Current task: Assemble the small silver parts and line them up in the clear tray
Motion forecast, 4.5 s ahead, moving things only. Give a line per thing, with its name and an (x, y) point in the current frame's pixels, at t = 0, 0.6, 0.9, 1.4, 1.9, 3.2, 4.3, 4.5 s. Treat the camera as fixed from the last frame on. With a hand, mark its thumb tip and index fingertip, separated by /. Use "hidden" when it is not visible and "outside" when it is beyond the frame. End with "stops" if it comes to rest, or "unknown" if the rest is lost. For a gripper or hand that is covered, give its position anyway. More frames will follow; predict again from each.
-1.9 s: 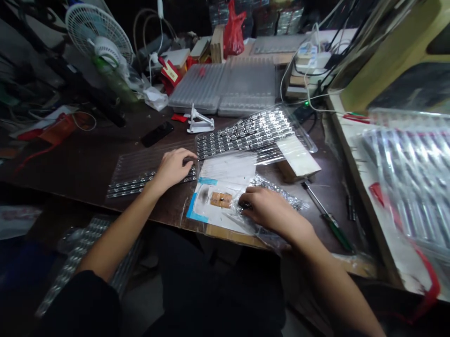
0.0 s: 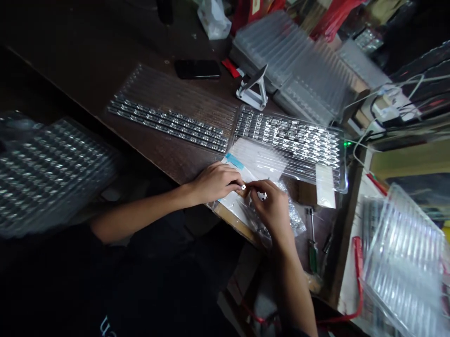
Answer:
small silver metal part: (241, 185) (234, 179) (249, 186) (251, 189) (248, 190) (228, 131) hidden hidden
left hand: (241, 188)/(240, 186) (236, 179)/(237, 177) (251, 189)/(250, 186) (252, 191)/(249, 189) (250, 192)/(247, 189) (229, 128)/(232, 128) (304, 154)/(304, 153) (296, 160)/(298, 160)
right hand: (253, 188)/(246, 187) (246, 191)/(239, 188) (260, 208)/(258, 203) (267, 208)/(259, 205) (274, 193)/(264, 192) (263, 190)/(252, 186) (267, 207)/(260, 208) (268, 205)/(261, 205)

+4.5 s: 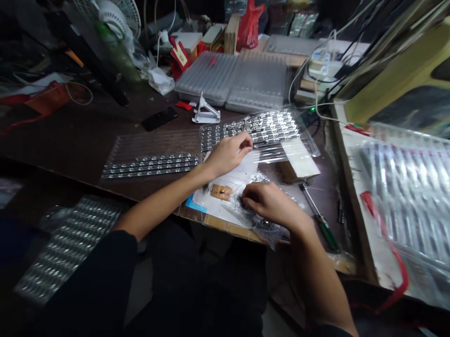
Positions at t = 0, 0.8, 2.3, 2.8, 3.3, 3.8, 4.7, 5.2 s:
small silver metal part: (250, 146) (219, 191) (228, 193) (213, 188) (193, 168) (191, 153) hidden hidden
left hand: (249, 151)/(251, 150) (220, 193)/(221, 192) (230, 192)/(227, 193) (215, 188)/(213, 181) (191, 168)/(194, 166) (191, 153)/(193, 152) (271, 141)/(270, 140) (217, 182)/(219, 182)
right hand: (247, 198)/(242, 201) (232, 189)/(228, 190) (242, 193)/(237, 195) (228, 191)/(221, 192) (223, 193)/(213, 189) (239, 189)/(234, 190) (242, 194)/(236, 196) (232, 193)/(230, 195)

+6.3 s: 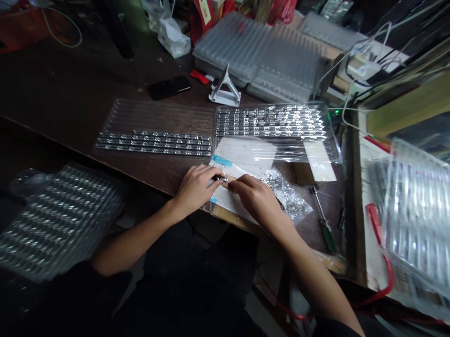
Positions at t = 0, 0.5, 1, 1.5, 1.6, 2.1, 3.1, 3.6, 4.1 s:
small silver metal part: (224, 178) (244, 183) (244, 183) (242, 184) (240, 182) (204, 144) hidden hidden hidden
left hand: (222, 181)/(224, 177) (243, 185)/(241, 184) (242, 185)/(240, 184) (242, 183)/(240, 185) (239, 182)/(238, 181) (204, 148)/(207, 141) (203, 132)/(203, 133) (305, 139)/(305, 137) (250, 162)/(255, 161)
right hand: (235, 187)/(228, 185) (255, 192)/(252, 195) (258, 189)/(250, 184) (258, 180)/(249, 180) (253, 181)/(244, 181) (240, 190)/(224, 187) (262, 200)/(257, 196) (264, 199)/(260, 201) (262, 187)/(251, 185)

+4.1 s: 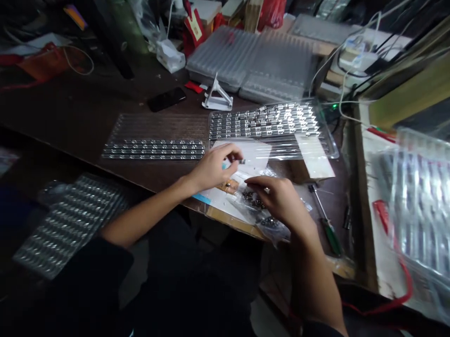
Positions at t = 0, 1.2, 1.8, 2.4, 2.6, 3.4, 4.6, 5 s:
small silver metal part: (241, 161) (218, 181) (237, 182) (235, 183) (223, 176) (197, 137) hidden hidden
left hand: (238, 162)/(243, 161) (216, 184)/(216, 180) (236, 184)/(233, 182) (235, 183)/(232, 184) (225, 177)/(224, 175) (197, 138)/(200, 138) (313, 133)/(313, 131) (253, 159)/(258, 158)
right hand: (253, 186)/(242, 184) (228, 186)/(223, 187) (243, 196)/(244, 196) (253, 182)/(245, 182) (240, 181)/(233, 182) (245, 181)/(237, 177) (251, 187)/(241, 186) (253, 182)/(243, 180)

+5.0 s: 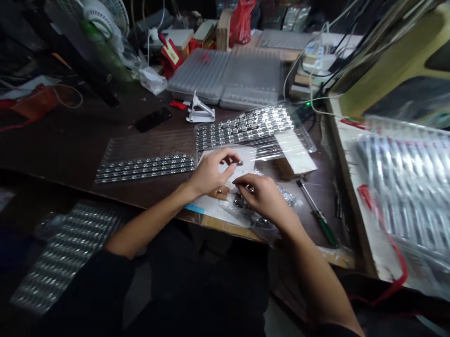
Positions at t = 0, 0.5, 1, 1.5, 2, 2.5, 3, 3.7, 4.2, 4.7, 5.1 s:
small silver metal part: (239, 163) (216, 191) (206, 183) (205, 189) (225, 190) (224, 190) (200, 183) (187, 154) (187, 153) hidden hidden
left hand: (235, 164)/(239, 163) (214, 190)/(216, 191) (204, 184)/(207, 185) (203, 190)/(204, 188) (225, 192)/(224, 191) (225, 191)/(223, 192) (200, 185)/(201, 177) (187, 153)/(189, 153) (188, 150)/(190, 152) (188, 151)/(189, 153) (195, 148)/(196, 147)
right hand: (240, 186)/(230, 186) (230, 184)/(228, 186) (224, 190)/(217, 191) (217, 195)/(212, 196) (237, 197)/(236, 199) (241, 183)/(232, 184) (220, 193)/(214, 194) (228, 187)/(222, 186) (237, 196)/(233, 194) (238, 197)/(233, 194) (244, 201)/(240, 203)

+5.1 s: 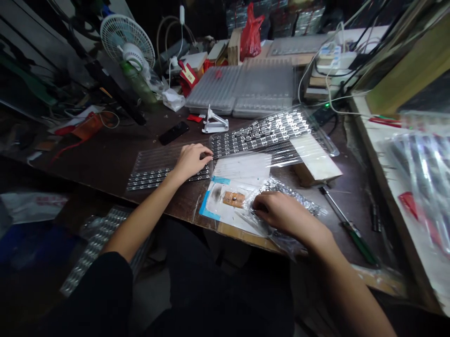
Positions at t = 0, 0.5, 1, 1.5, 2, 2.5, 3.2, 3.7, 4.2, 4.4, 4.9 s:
small silver metal part: hidden (227, 188) (232, 198) (232, 200) (222, 198) (240, 197) (230, 197) (200, 175) (201, 158) hidden hidden
left hand: (211, 157)/(212, 156) (224, 185)/(227, 186) (231, 197)/(233, 197) (232, 200)/(234, 200) (221, 199)/(223, 195) (242, 201)/(240, 198) (233, 197)/(229, 188) (203, 177)/(203, 172) (202, 158)/(203, 159) (201, 157)/(202, 158) (220, 160)/(222, 158)
right hand: (261, 209)/(256, 211) (257, 199)/(252, 201) (250, 198)/(246, 201) (245, 198)/(241, 199) (231, 203)/(228, 202) (254, 213)/(253, 217) (246, 195)/(244, 197) (238, 203)/(230, 204) (248, 198)/(244, 198) (255, 209)/(252, 205) (258, 201)/(247, 201)

